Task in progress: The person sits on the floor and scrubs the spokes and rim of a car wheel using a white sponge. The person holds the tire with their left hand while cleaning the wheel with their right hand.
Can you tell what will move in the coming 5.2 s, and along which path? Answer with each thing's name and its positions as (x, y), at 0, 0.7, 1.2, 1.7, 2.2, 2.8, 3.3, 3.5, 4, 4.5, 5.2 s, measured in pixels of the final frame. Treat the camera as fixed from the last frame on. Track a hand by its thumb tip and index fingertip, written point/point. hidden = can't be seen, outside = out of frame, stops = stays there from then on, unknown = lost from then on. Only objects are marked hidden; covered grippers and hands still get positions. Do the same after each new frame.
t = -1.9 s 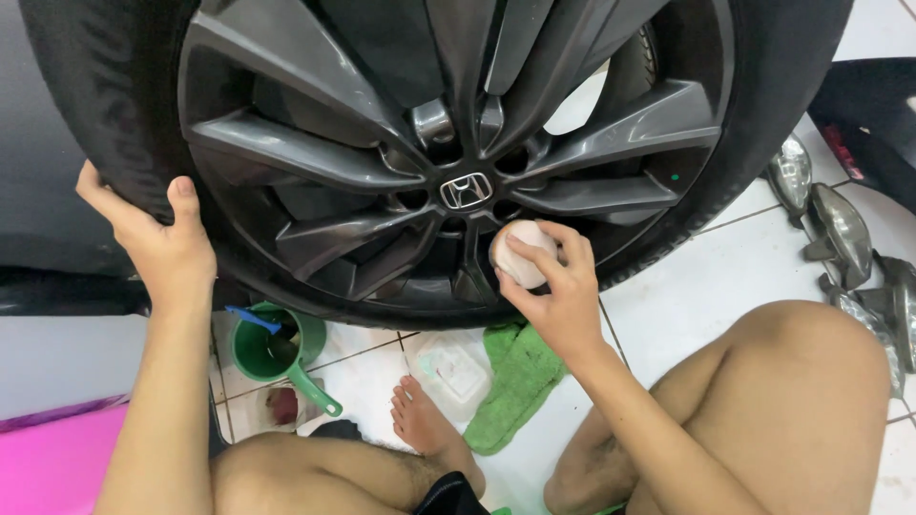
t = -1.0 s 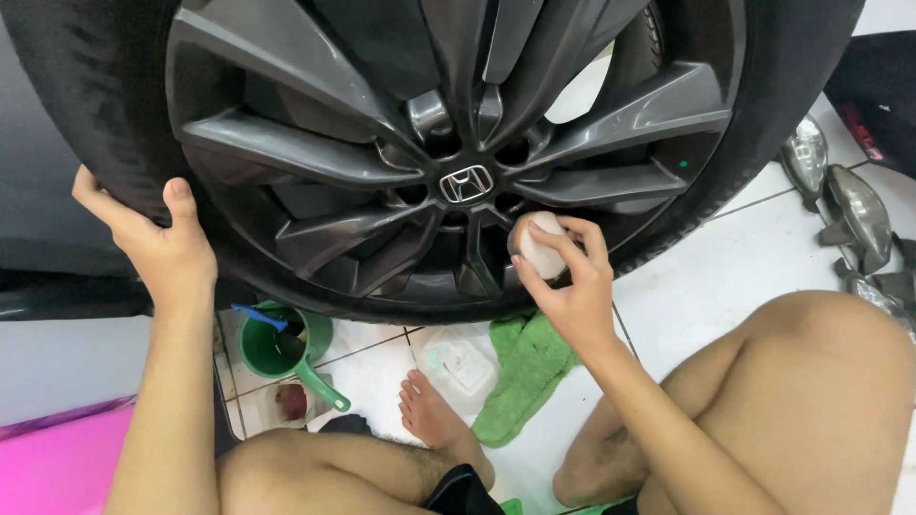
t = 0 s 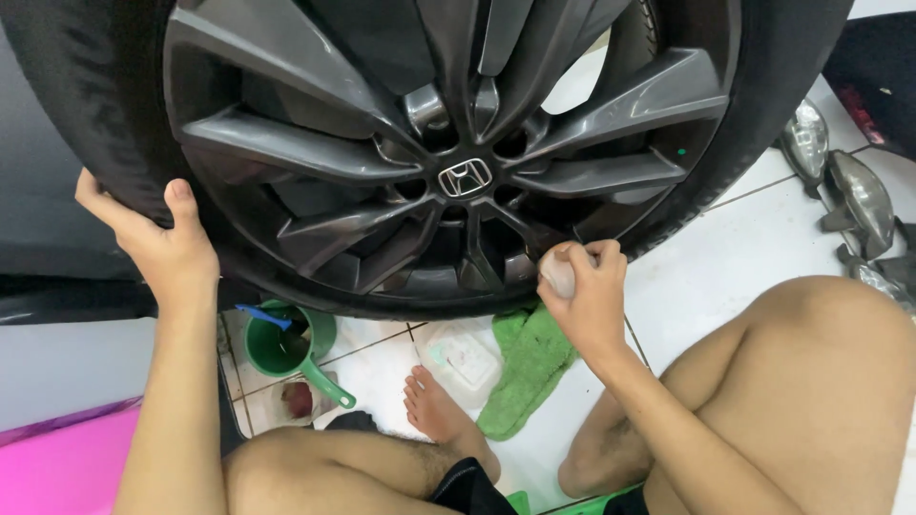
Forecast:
round white and orange sponge: (561, 270) (566, 280) (548, 264) (506, 235) (506, 240) (489, 219) (479, 258) (479, 256) (485, 260) (496, 260) (487, 251)
right hand: (544, 281)/(556, 261) (553, 290)/(563, 270) (530, 273)/(549, 253) (487, 244)/(487, 226) (489, 253)/(490, 233) (478, 230)/(475, 213) (472, 272)/(463, 258) (466, 269)/(463, 253) (470, 276)/(478, 255) (489, 261)/(496, 247) (487, 236)/(494, 227)

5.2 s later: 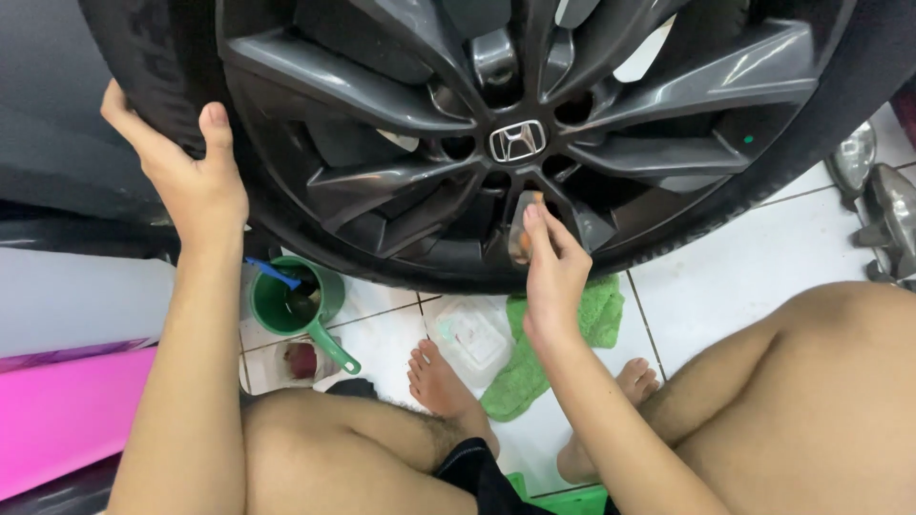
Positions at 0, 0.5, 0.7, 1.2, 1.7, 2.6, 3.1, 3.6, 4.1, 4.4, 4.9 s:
round white and orange sponge: (525, 227) (548, 274) (544, 277) (527, 287) (501, 284) (448, 279) (434, 270) (455, 227) (444, 226) (405, 258) (446, 228)
right hand: (531, 211)/(534, 203) (533, 287)/(534, 266) (523, 281)/(533, 264) (510, 296)/(523, 280) (487, 295)/(485, 278) (439, 304)/(442, 275) (426, 287)/(429, 271) (438, 238)/(445, 223) (426, 243)/(428, 217) (395, 281)/(387, 255) (433, 246)/(426, 221)

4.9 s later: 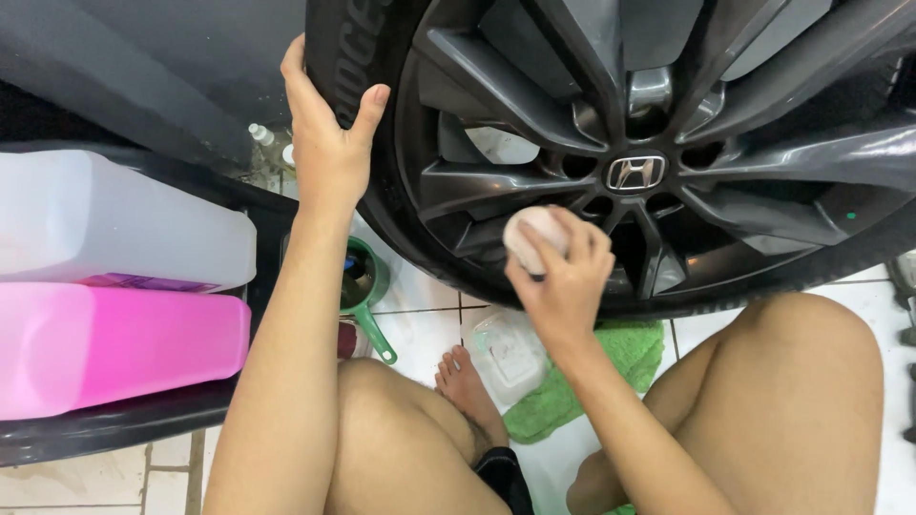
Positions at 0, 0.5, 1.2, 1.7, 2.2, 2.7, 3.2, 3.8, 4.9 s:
round white and orange sponge: (535, 239) (580, 233) (479, 195) (444, 181) (444, 186) (431, 200) (439, 214) (525, 210) (626, 218)
right hand: (516, 254)/(519, 228) (556, 248)/(564, 221) (459, 214)/(460, 185) (434, 205)/(428, 174) (441, 213)/(429, 188) (433, 215)/(414, 209) (426, 229)/(418, 217) (497, 214)/(513, 205) (599, 217)/(627, 196)

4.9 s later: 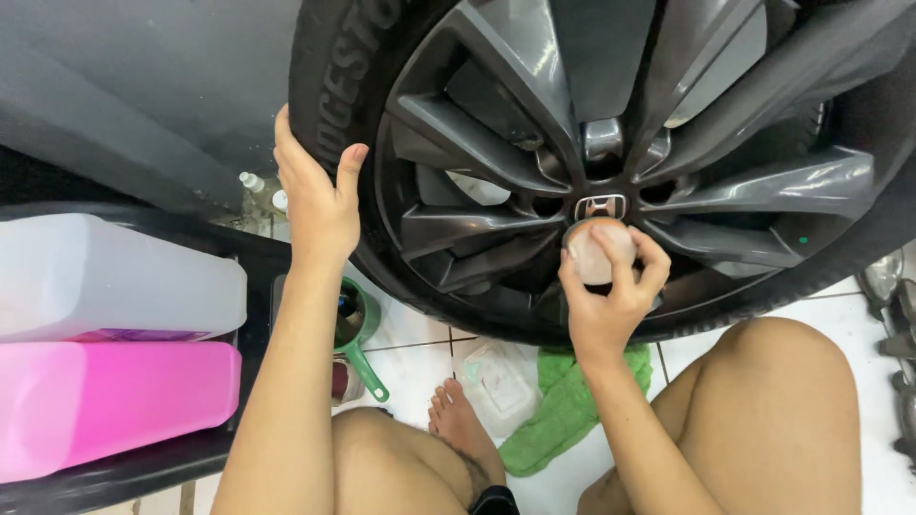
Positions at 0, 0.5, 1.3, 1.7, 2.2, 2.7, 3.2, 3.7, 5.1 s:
round white and orange sponge: (597, 250) (605, 245) (596, 235) (618, 232) (650, 211) (685, 202) (759, 165) (840, 119) (859, 96)
left hand: (357, 142)/(287, 108) (369, 143)/(288, 106) (377, 145)/(288, 110) (376, 143)/(287, 106) (373, 146)/(283, 109) (370, 150)/(278, 111) (369, 154)/(284, 114) (366, 155)/(282, 115) (361, 158)/(280, 117)
right hand: (573, 250)/(596, 230) (583, 249)/(596, 227) (578, 248)/(574, 227) (599, 245)/(594, 225) (626, 229)/(624, 207) (648, 221)/(665, 202) (710, 182)/(744, 149) (778, 146)/(817, 107) (803, 110)/(843, 75)

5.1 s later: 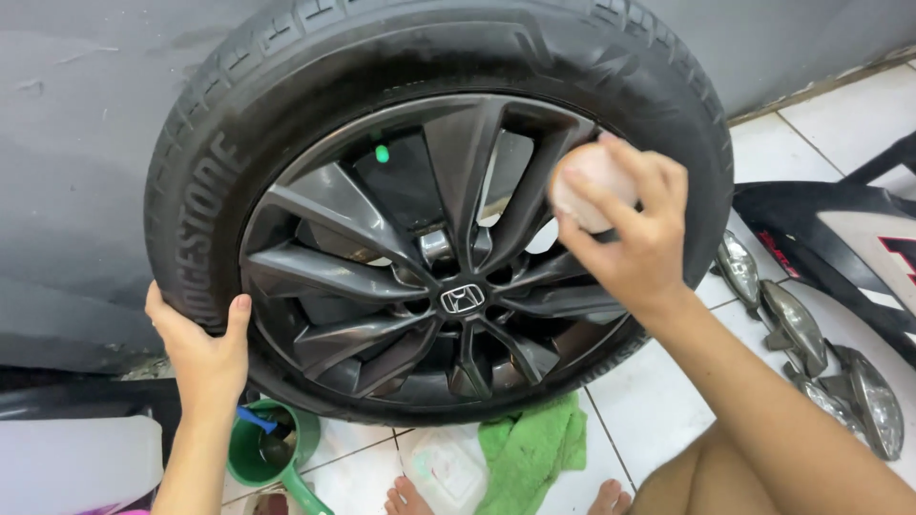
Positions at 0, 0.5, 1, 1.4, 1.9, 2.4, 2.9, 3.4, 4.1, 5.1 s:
round white and orange sponge: (591, 186) (507, 254) (511, 242) (515, 238) (480, 267) (477, 256) (497, 219) (498, 181) (458, 175) (463, 265)
right hand: (566, 199)/(571, 177) (488, 278)/(487, 241) (495, 262)/(494, 219) (500, 255)/(499, 217) (462, 293)/(481, 257) (472, 258)/(497, 248) (495, 211)/(506, 216) (479, 191)/(516, 170) (454, 198)/(443, 169) (461, 293)/(452, 266)

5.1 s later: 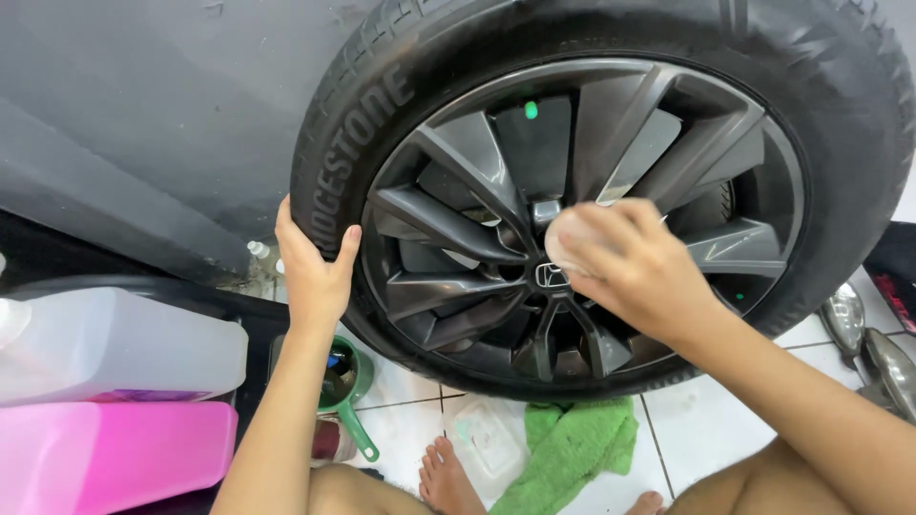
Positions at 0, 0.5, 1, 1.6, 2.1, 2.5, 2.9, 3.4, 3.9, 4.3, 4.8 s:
round white and orange sponge: (577, 242) (540, 240) (522, 184) (468, 133) (477, 138) (449, 156) (429, 192) (414, 192) (400, 196) (458, 242) (485, 266)
right hand: (567, 269)/(566, 240) (519, 263)/(532, 232) (505, 205)/(516, 177) (440, 154)/(461, 125) (449, 157)/(484, 135) (433, 167)/(454, 149) (418, 210)/(416, 194) (393, 207)/(403, 184) (373, 209)/(387, 187) (445, 251)/(451, 229) (473, 277)/(477, 255)

